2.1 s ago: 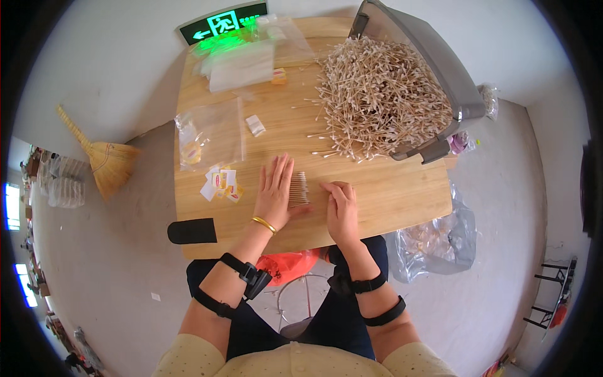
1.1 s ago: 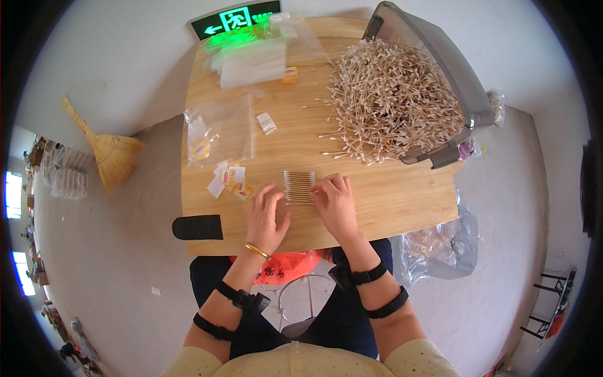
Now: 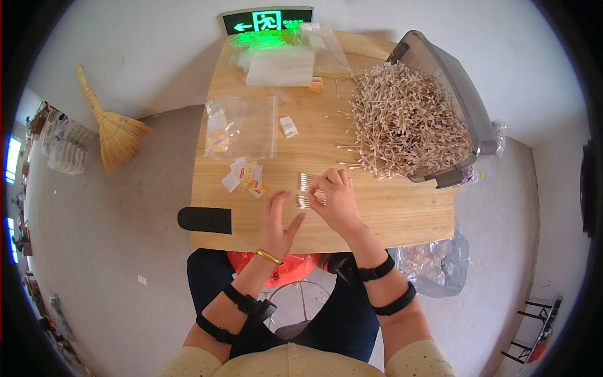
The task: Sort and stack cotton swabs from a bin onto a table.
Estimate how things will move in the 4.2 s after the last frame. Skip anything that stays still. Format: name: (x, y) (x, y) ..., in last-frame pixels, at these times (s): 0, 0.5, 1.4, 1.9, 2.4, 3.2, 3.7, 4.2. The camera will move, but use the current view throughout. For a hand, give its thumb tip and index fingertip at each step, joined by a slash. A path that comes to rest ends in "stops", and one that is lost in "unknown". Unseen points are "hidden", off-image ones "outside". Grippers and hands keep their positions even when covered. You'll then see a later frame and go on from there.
row of cotton swabs: (308, 189) (308, 189) (308, 189) (308, 189) (308, 189) (308, 189) (317, 193) (320, 192)
single cotton swab: (309, 192) (296, 258) (264, 306) (262, 301) (266, 267) hidden hidden hidden
left hand: (303, 213)/(290, 192) (292, 248)/(289, 247) (257, 306)/(254, 302) (255, 303)/(251, 303) (242, 292)/(234, 273) (293, 233)/(287, 211) (322, 202)/(312, 171) (325, 205)/(312, 173)
right hand: (313, 194)/(316, 191) (306, 260)/(308, 255) (271, 313)/(275, 309) (273, 302)/(277, 299) (272, 270)/(275, 262) (357, 219)/(359, 217) (357, 168)/(357, 162) (337, 161)/(340, 153)

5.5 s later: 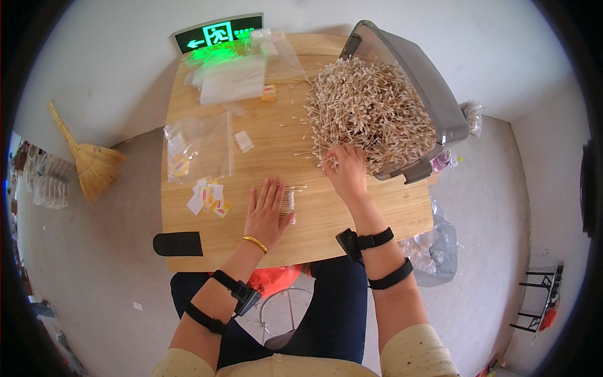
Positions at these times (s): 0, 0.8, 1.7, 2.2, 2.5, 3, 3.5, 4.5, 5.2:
left hand: (294, 213)/(280, 182) (294, 215)/(284, 185) (294, 202)/(275, 171) (291, 202)/(274, 175) (296, 207)/(284, 174) (294, 208)/(282, 176) (299, 192)/(287, 161) (294, 207)/(269, 167) (269, 180)/(270, 151)
right hand: (326, 164)/(331, 156) (316, 160)/(317, 152) (302, 178)/(303, 170) (302, 181)/(302, 176) (316, 178)/(318, 173) (294, 172)/(292, 169) (321, 179)/(319, 172) (296, 166)/(297, 162) (305, 156)/(302, 147)

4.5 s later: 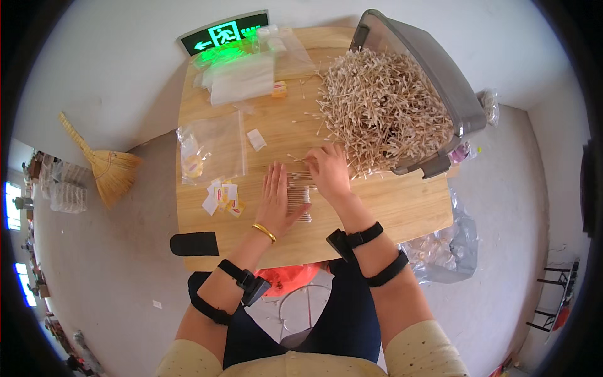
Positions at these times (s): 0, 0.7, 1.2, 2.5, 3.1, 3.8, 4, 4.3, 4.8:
flat stack of plastic bags: (243, 78) (243, 78) (243, 78) (243, 78) (243, 78) (243, 78) (243, 78) (246, 68) (278, 7)
left hand: (309, 204)/(283, 165) (283, 178)/(283, 149) (279, 164)/(279, 159) (285, 214)/(279, 211) (304, 223)/(284, 188) (309, 243)/(288, 197) (310, 244)/(289, 197) unknown
right hand: (310, 163)/(311, 158) (319, 152)/(316, 144) (310, 160)/(310, 154) (312, 212)/(309, 209) (300, 165)/(298, 159) (287, 125)/(286, 112) (263, 118)/(264, 102) (266, 92)/(269, 74) (309, 22)/(315, 5)

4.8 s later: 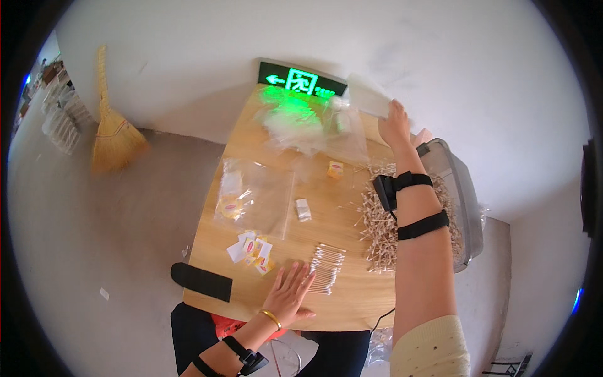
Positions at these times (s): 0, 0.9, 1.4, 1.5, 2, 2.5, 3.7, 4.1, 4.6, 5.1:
flat stack of plastic bags: (370, 97) (348, 123) (348, 123) (348, 123) hidden hidden hidden hidden hidden hidden
large clear zip bag with labels: (254, 197) (251, 189) (281, 157) (290, 153) (365, 131) stops
small clear plastic bag: (301, 171) (301, 171) (301, 171) (301, 171) (301, 171) (296, 178) (237, 271) (260, 343) (242, 375) outside
left hand: (313, 314)/(310, 271) (315, 315)/(312, 276) (315, 314)/(313, 271) (314, 314)/(312, 271) (311, 315)/(309, 273) (277, 280)/(262, 238) (246, 266)/(253, 259) (249, 338)/(251, 335) (240, 351)/(237, 353) outside/(240, 375)
right hand: (381, 119)/(391, 105) (242, 216)/(229, 191) (286, 135)/(277, 135) (299, 125)/(290, 126) (311, 157)/(313, 140) (299, 189)/(302, 181) (261, 313)/(248, 299) (279, 319)/(282, 315) (253, 356)/(251, 347) (252, 376)/(258, 376)

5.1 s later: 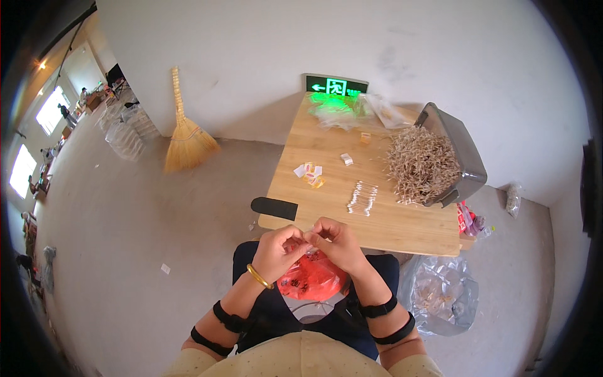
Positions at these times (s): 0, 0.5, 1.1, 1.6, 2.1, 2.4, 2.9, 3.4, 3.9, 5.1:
small clear plastic bag: (307, 247) (291, 257) (285, 258) (262, 248) (245, 219) (248, 213) (248, 211) (257, 208) stops
left hand: (308, 241)/(299, 239) (289, 253)/(281, 258) (290, 270)/(288, 235) (274, 263)/(268, 233) (255, 229)/(246, 211) (251, 219)/(244, 205) (254, 224)/(252, 204) (258, 220)/(262, 199) (295, 212)/(293, 182) (348, 182)/(344, 173)
right hand: (309, 233)/(313, 236) (297, 257)/(302, 260) (288, 253)/(288, 251) (277, 246)/(279, 245) (289, 239)/(291, 242) (298, 242)/(301, 245) (295, 239)/(296, 244) (295, 242)/(296, 246) (312, 234)/(314, 235) (347, 203)/(341, 199)

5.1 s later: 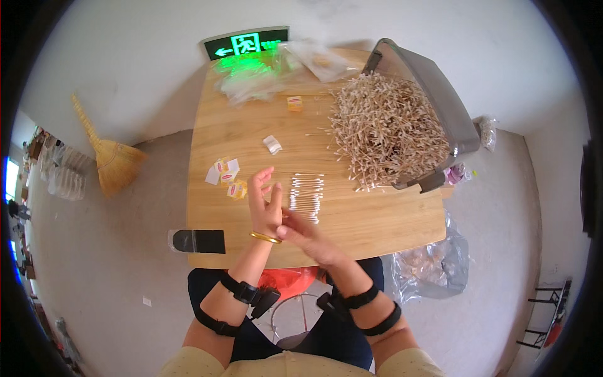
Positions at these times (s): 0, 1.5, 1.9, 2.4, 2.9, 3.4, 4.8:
left hand: (277, 184)/(270, 171) (291, 190)/(292, 177) (316, 193)/(306, 166) unknown
right hand: (278, 227)/(274, 211) (319, 216)/(323, 203) (357, 186)/(362, 171) (324, 169)/(325, 165) (335, 172)/(331, 159) (341, 168)/(341, 163) (325, 167)/(323, 160)

